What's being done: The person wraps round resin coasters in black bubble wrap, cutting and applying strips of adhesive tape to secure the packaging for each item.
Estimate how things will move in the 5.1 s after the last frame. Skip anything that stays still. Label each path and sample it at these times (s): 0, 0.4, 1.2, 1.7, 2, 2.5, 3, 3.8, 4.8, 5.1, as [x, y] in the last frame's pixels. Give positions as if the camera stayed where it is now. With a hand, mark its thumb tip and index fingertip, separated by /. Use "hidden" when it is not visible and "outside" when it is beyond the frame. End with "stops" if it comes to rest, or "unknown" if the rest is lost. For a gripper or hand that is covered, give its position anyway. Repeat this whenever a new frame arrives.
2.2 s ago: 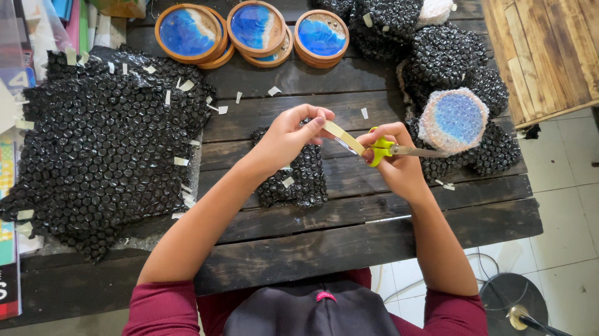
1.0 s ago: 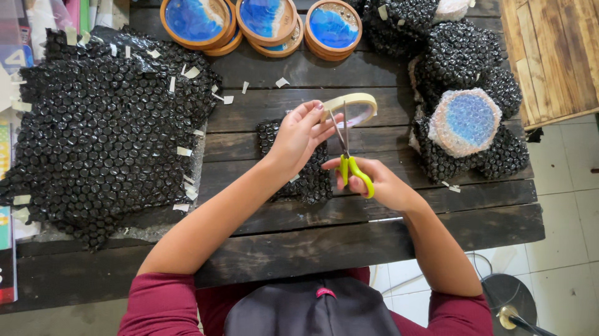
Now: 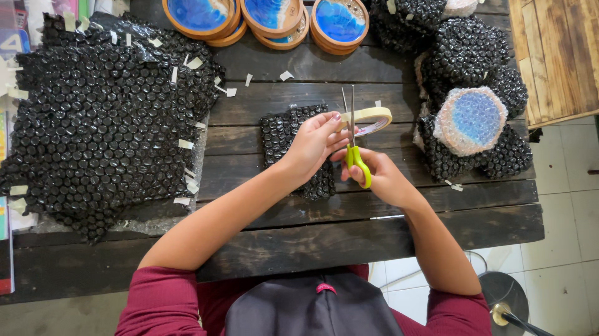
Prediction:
roll of cream adhesive tape: [365, 121] [366, 122] [366, 121] [361, 90] [361, 94] [353, 102] stops
scissors with lime-green handles: [352, 141] [355, 140] [363, 140] [413, 111] [389, 116] [379, 117] stops
small piece of cream tape: hidden hidden hidden hidden hidden [356, 148] [330, 167] [329, 184] [330, 187] [334, 186]
left hand: [340, 115]/[343, 115] [341, 115]/[344, 115] [340, 110]/[346, 110] [354, 100]/[358, 96] [347, 103]/[358, 99] [351, 149]/[350, 144] [319, 164]/[327, 157] [315, 180]/[308, 184] [310, 183]/[302, 182] [311, 183]/[300, 184]
right hand: [347, 167]/[337, 162] [350, 166]/[339, 159] [371, 173]/[336, 151] [380, 135]/[408, 143] [384, 141]/[393, 133] [365, 151]/[358, 129] [332, 171]/[335, 165] [334, 192]/[330, 189] [331, 188]/[333, 192] [334, 187]/[336, 189]

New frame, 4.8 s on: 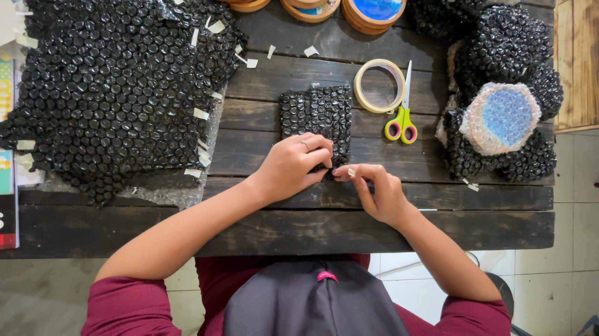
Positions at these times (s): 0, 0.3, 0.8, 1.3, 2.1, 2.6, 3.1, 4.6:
small piece of cream tape: [351, 173] [355, 172] [348, 198] [341, 191] [350, 202] [338, 193] [345, 190] [342, 190]
left hand: [329, 167]/[321, 164] [330, 166]/[319, 166] [327, 163]/[320, 163] [329, 162]/[319, 164] [333, 164]/[323, 161] [321, 184]/[326, 171] [331, 187]/[319, 173] [324, 193]/[324, 178]
right hand: [352, 174]/[354, 178] [355, 173]/[357, 176] [349, 198]/[349, 204] [342, 193]/[343, 193] [349, 207]/[353, 207] [338, 197]/[341, 197] stops

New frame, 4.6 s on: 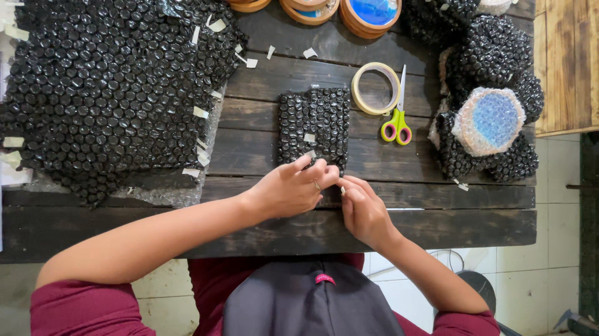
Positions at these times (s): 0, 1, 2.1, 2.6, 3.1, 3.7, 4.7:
small piece of cream tape: [343, 189] [346, 172] [335, 141] [346, 131] [334, 144] [334, 144] [327, 150]
left hand: [323, 192]/[323, 178] [325, 182]/[332, 164] [323, 170]/[320, 160] [321, 169]/[321, 156] [319, 165]/[320, 157] [318, 177]/[323, 151] [316, 172]/[314, 147]
right hand: [342, 195]/[345, 194] [346, 175]/[348, 177] [340, 143]/[341, 143] [349, 134]/[350, 131] [341, 146]/[335, 143] [336, 140]/[341, 143] [328, 148]/[339, 142]

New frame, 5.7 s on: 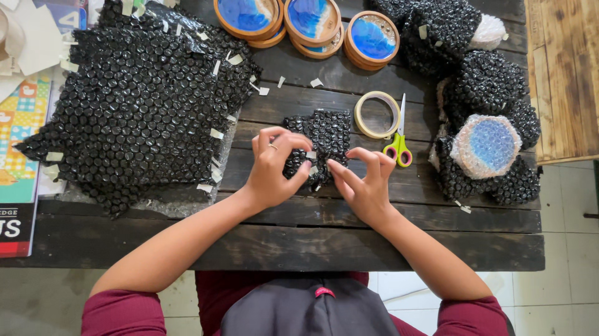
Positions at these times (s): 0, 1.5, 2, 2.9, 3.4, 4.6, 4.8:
coaster wrapped in black bubble wrap: [316, 150] [321, 144] [323, 108] [324, 107] [326, 103] [313, 113] [308, 105]
left hand: [308, 161]/[309, 152] [296, 136]/[298, 119] [295, 110]/[289, 90] [308, 98]/[295, 91] [312, 94]/[295, 83] [297, 93]/[288, 77] [291, 83]/[283, 67]
right hand: [335, 168]/[330, 163] [332, 176]/[331, 154] [362, 129]/[344, 111] [371, 130]/[366, 109] [361, 132]/[362, 107] [412, 119]/[417, 104] [400, 145]/[411, 135]

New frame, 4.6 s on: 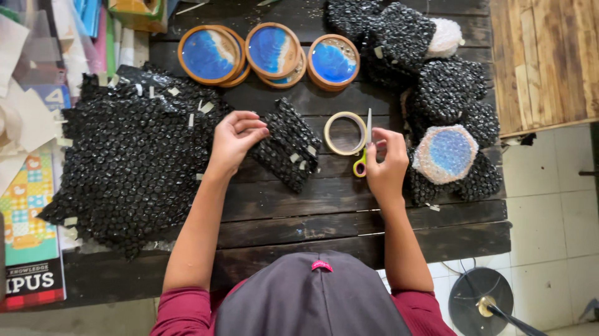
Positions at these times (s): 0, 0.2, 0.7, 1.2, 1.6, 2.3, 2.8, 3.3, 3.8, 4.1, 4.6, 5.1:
roll of cream adhesive tape: [345, 133] [345, 133] [344, 127] [325, 110] [319, 110] [333, 112] [335, 112] [331, 115] [325, 118] [314, 111] [328, 114] [332, 119]
scissors with lime-green handles: [369, 145] [370, 147] [372, 146] [365, 113] [359, 115] [359, 141] [356, 149] [360, 141] [372, 120] [353, 129] [316, 152] [318, 145]
small piece of cream tape: hidden hidden hidden hidden hidden hidden hidden hidden [310, 134] [288, 116] [301, 123] [305, 129]
left hand: [267, 130]/[258, 115] [261, 122]/[251, 108] [350, 146]/[350, 138] [310, 128]/[311, 121] [300, 127]/[303, 124] [310, 134]/[306, 129] [313, 136]/[309, 132] [307, 135]/[305, 136] [305, 137]/[305, 138] [283, 119]/[285, 119] [295, 128]/[295, 125] [300, 132]/[300, 131]
right hand: [372, 144]/[374, 130] [367, 163]/[375, 153] [363, 166]/[371, 160] [345, 129]/[343, 120] [321, 124]/[339, 115] [319, 134]/[344, 133] [317, 136]/[342, 136] [318, 138]/[341, 134] [337, 125]/[354, 117] [346, 164]/[328, 150] [314, 187]/[316, 183] [313, 175]/[320, 171]

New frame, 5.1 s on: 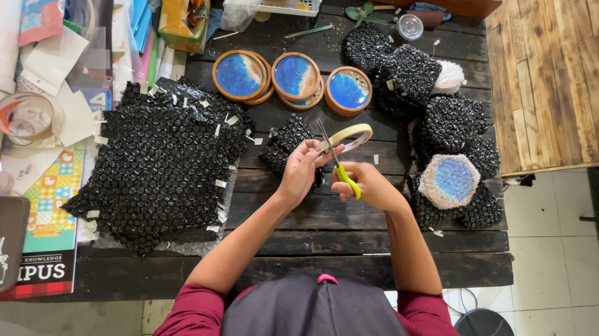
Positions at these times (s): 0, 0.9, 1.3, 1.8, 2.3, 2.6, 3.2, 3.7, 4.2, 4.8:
roll of cream adhesive tape: [350, 139] [365, 155] stops
scissors with lime-green handles: [336, 161] [398, 172] [373, 173] stops
small piece of cream tape: [324, 147] [332, 175] [336, 189] [331, 194] [329, 190] [328, 191] [329, 193] [321, 190] [318, 188] [316, 179]
left hand: [319, 148]/[319, 148] [358, 177]/[355, 171] [330, 193]/[332, 193] [326, 196]/[332, 196] [322, 195]/[326, 195] [322, 194]/[325, 194] [285, 185]/[294, 182] [293, 192]/[310, 181] stops
right hand: [329, 189]/[335, 186] [376, 203]/[387, 180] [384, 183]/[389, 177] [331, 201]/[328, 196] [330, 196]/[329, 190] [329, 192]/[331, 187] [332, 191]/[334, 191] [323, 189]/[325, 188] [320, 186]/[320, 185] [317, 178]/[317, 178]

